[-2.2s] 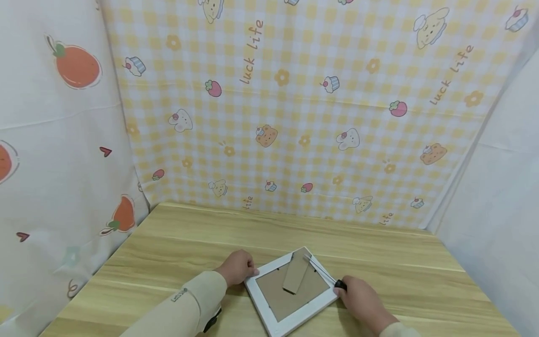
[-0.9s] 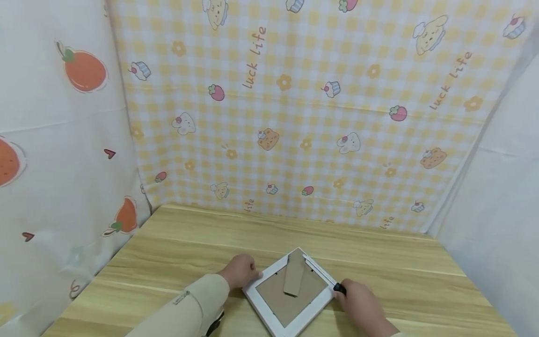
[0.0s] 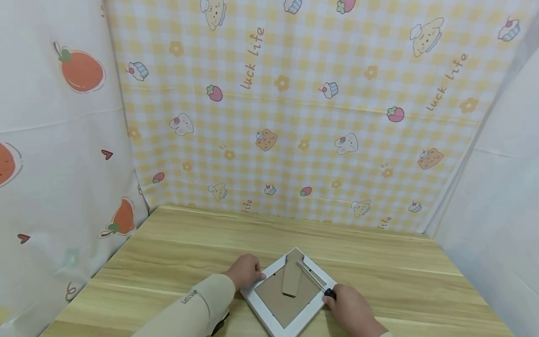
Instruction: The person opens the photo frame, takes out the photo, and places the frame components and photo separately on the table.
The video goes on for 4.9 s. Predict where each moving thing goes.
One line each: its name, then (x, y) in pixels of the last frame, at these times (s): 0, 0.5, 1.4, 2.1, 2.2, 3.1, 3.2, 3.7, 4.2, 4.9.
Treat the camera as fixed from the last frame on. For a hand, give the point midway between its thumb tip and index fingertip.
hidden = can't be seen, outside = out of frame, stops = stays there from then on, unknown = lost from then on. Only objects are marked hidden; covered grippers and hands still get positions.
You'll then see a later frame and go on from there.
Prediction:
black-handled screwdriver: (323, 287) (323, 282) (318, 289) (315, 287) (315, 286) (314, 278) (314, 278) (313, 278) (312, 284) (311, 282)
right hand: (327, 303) (326, 296) (321, 303) (319, 300) (319, 299) (318, 292) (318, 291) (317, 294) stops

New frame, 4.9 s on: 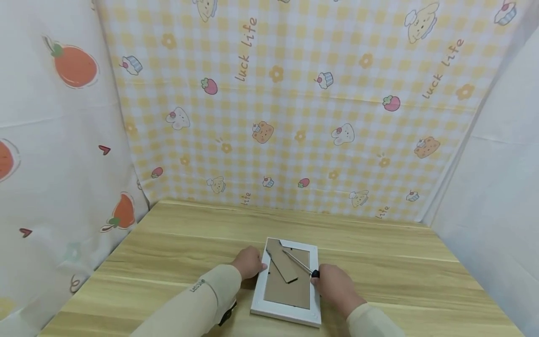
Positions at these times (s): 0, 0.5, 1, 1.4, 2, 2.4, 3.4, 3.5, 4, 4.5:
left hand: (259, 269) (257, 271) (254, 270) (255, 270) (255, 270) (254, 271) (252, 283) stops

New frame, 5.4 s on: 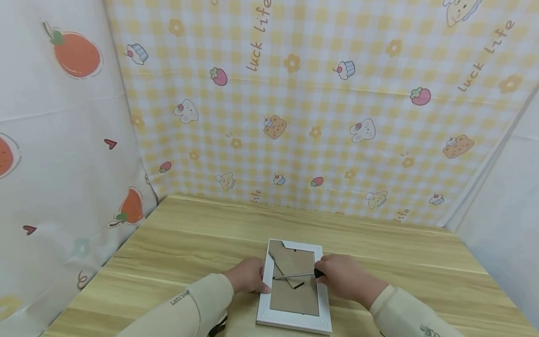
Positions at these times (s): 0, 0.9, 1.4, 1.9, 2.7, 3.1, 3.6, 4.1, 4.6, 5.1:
white photo frame: (294, 283) (294, 284) (293, 310) (291, 293) (294, 283) stops
black-handled screwdriver: (309, 274) hidden hidden hidden (320, 272) (325, 282) (318, 285) (320, 281) (320, 277) (324, 284)

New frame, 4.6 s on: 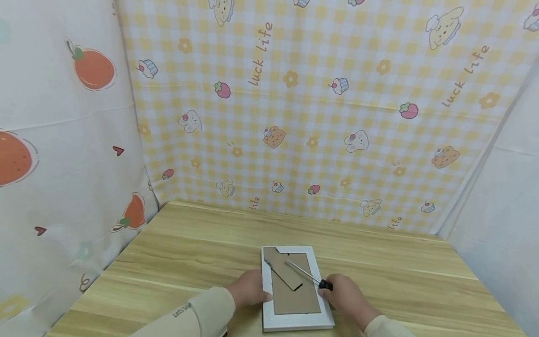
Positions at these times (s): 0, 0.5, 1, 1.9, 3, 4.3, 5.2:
black-handled screwdriver: (317, 281) (320, 287) (318, 284) (316, 279) (328, 296) (336, 291) (335, 293)
left hand: (265, 298) (259, 298) (261, 301) (264, 306) (256, 273) (252, 277) (249, 263)
right hand: (321, 295) (322, 300) (321, 297) (322, 293) (331, 311) (338, 305) (336, 309)

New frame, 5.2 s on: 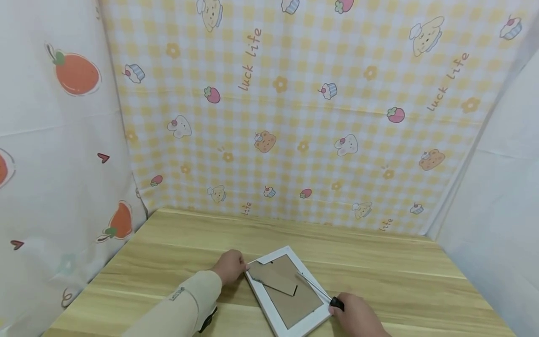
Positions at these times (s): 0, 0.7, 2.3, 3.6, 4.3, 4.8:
black-handled screwdriver: (328, 298) (327, 292) (325, 281) (320, 302) (320, 296) (319, 292)
left hand: (241, 271) (238, 274) (235, 289) (248, 273) (245, 276) (241, 281)
right hand: (330, 314) (330, 305) (330, 294) (322, 317) (324, 312) (324, 306)

